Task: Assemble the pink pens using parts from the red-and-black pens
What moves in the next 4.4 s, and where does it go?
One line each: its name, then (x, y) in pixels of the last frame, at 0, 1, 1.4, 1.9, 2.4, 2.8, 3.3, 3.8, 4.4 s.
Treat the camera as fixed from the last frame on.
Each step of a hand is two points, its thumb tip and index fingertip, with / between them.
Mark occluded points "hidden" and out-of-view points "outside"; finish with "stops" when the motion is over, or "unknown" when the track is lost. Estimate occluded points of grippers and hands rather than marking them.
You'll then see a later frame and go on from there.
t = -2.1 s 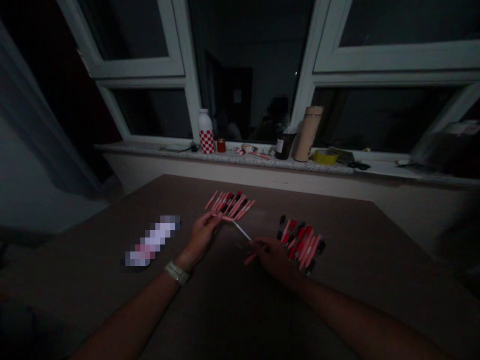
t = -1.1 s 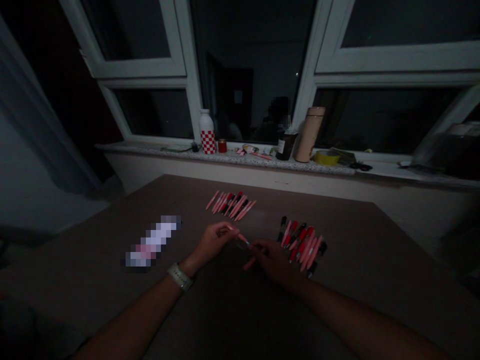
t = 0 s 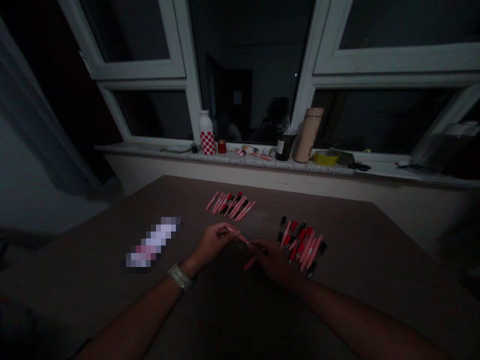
pink pen front barrel: (236, 234) (238, 237) (237, 233) (239, 239) (242, 243) hidden hidden hidden hidden
white pen refill: hidden hidden hidden (262, 241) (261, 244) (262, 245) (254, 237) (242, 228) (240, 225)
pink pen rear barrel: (250, 263) (251, 268) (251, 265) (252, 259) (252, 261) (251, 263) (251, 262) (257, 250) (262, 244)
left hand: (240, 233)/(238, 236) (242, 236)/(240, 239) (241, 231)/(239, 236) (246, 242)/(243, 241) (247, 249)/(249, 245) (246, 248)/(251, 247) (245, 244)/(247, 242) (240, 235)/(241, 233) (237, 232)/(240, 233)
right hand: (248, 244)/(242, 248) (247, 247)/(243, 245) (249, 244)/(244, 246) (252, 239)/(250, 245) (251, 241)/(253, 250) (250, 242)/(252, 251) (250, 242)/(250, 246) (260, 232)/(258, 240) (258, 234)/(262, 238)

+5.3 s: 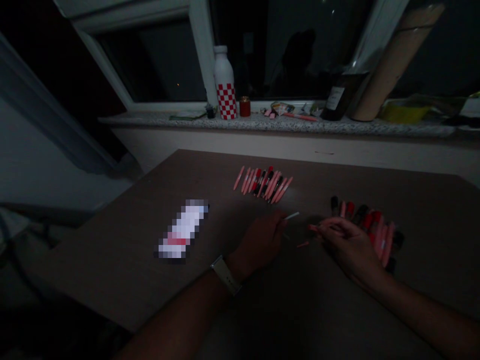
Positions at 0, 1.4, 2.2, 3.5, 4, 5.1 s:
white pen refill: (292, 216) (285, 213) (285, 219) (283, 213) (296, 225) (287, 220)
pink pen rear barrel: (319, 229) (316, 221) (318, 221) (306, 241) (315, 229) (320, 232)
left hand: (286, 223)/(290, 222) (284, 221)/(284, 221) (286, 229)/(284, 226) (287, 222)/(285, 223) (297, 234)/(295, 232) (305, 233)/(297, 230)
right hand: (317, 226)/(320, 227) (321, 221)/(314, 218) (318, 222)/(307, 217) (306, 243)/(303, 244) (308, 235)/(304, 236) (310, 238)/(315, 247)

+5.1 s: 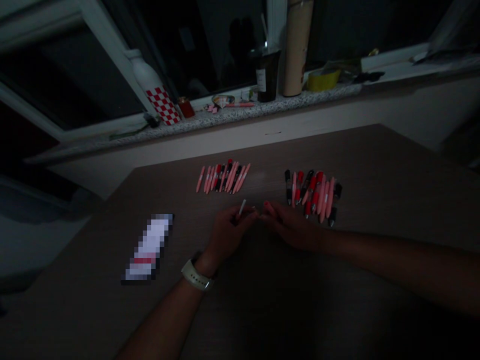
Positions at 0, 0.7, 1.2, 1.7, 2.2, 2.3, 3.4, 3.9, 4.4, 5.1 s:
white pen refill: (241, 208) (248, 211) (250, 209) (244, 207) (245, 208) (247, 209) (234, 202) (246, 212) (252, 214) (256, 206)
left hand: (256, 214)/(254, 213) (260, 218)/(257, 226) (265, 223)/(261, 217) (256, 214)/(256, 216) (258, 216)/(255, 218) (259, 217)/(255, 219) (247, 209)/(246, 210) (253, 215)/(256, 211) (254, 219)/(259, 202) (248, 213)/(250, 211)
right hand: (261, 217)/(269, 223) (263, 217)/(254, 204) (264, 214)/(261, 210) (262, 215)/(266, 218) (261, 218)/(266, 221) (261, 218)/(265, 221) (262, 223)/(260, 226) (268, 228)/(260, 222) (264, 217)/(260, 219) (264, 210)/(261, 212)

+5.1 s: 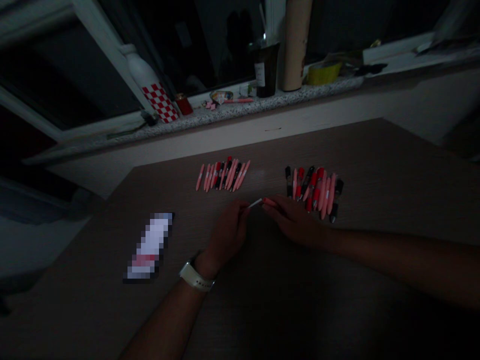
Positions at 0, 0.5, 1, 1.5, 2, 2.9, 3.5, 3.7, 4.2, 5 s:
white pen refill: (256, 203) (254, 209) (253, 211) (253, 212) (254, 210) (261, 206) (260, 207) (260, 206) (254, 208) (254, 212)
pink pen rear barrel: (271, 203) (268, 210) (261, 218) (264, 213) (267, 211) (280, 206) (275, 199) stops
left hand: (248, 210)/(250, 208) (247, 213)/(251, 208) (253, 222)/(258, 207) (251, 217)/(251, 203) (248, 210)/(237, 190) (250, 213)/(247, 209) (254, 218)/(257, 213) (251, 216)/(256, 210) (248, 215)/(257, 208) (255, 218)/(259, 214)
right hand: (264, 206)/(262, 209) (263, 211)/(257, 210) (260, 221)/(256, 220) (261, 215)/(257, 215) (261, 213)/(258, 211) (263, 210)/(268, 207) (268, 205)/(274, 196) (270, 200)/(276, 193) (273, 195)/(282, 189) (272, 197)/(282, 190)

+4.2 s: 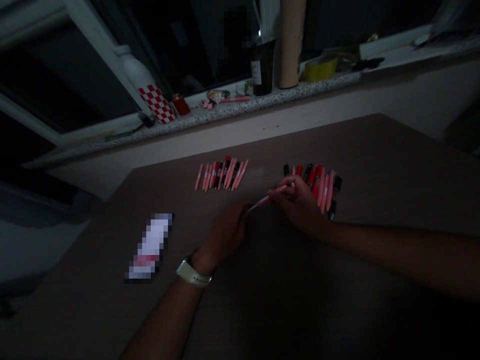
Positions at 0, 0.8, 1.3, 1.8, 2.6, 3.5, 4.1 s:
white pen refill: (253, 207) (253, 211) (252, 211) (265, 223) (270, 219) (256, 210) (252, 207)
small pink pen plunger: hidden hidden (261, 225) (261, 225) hidden (265, 211) (260, 205)
left hand: (247, 214)/(255, 207) (254, 217)/(258, 212) (253, 216)/(258, 214) (283, 250)/(266, 227) (277, 230)/(277, 215) (263, 212)/(263, 213) (259, 207)/(264, 211)

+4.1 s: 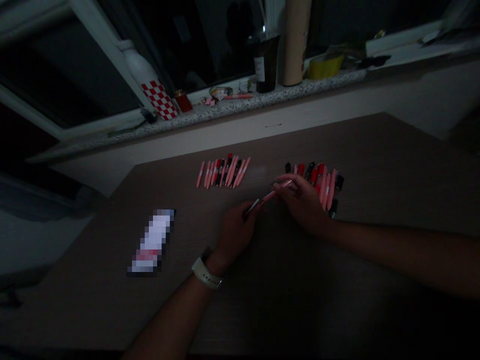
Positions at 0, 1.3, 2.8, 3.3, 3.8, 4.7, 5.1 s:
white pen refill: (253, 205) (259, 207) (254, 209) (244, 202) (248, 201) hidden hidden
pink pen rear barrel: (277, 191) (279, 190) (275, 196) (263, 203) (268, 194) (272, 212) (268, 208)
left hand: (260, 205)/(265, 208) (264, 208)/(268, 210) (267, 214)/(260, 208) (253, 203)/(253, 205) (250, 204)/(256, 206) (263, 229)/(268, 201) (257, 216)/(257, 212)
right hand: (275, 187)/(278, 181) (279, 188)/(277, 167) (272, 190)/(270, 183) (266, 201)/(267, 203) (267, 197)/(267, 195) (262, 217)/(259, 217) (259, 213)/(260, 209)

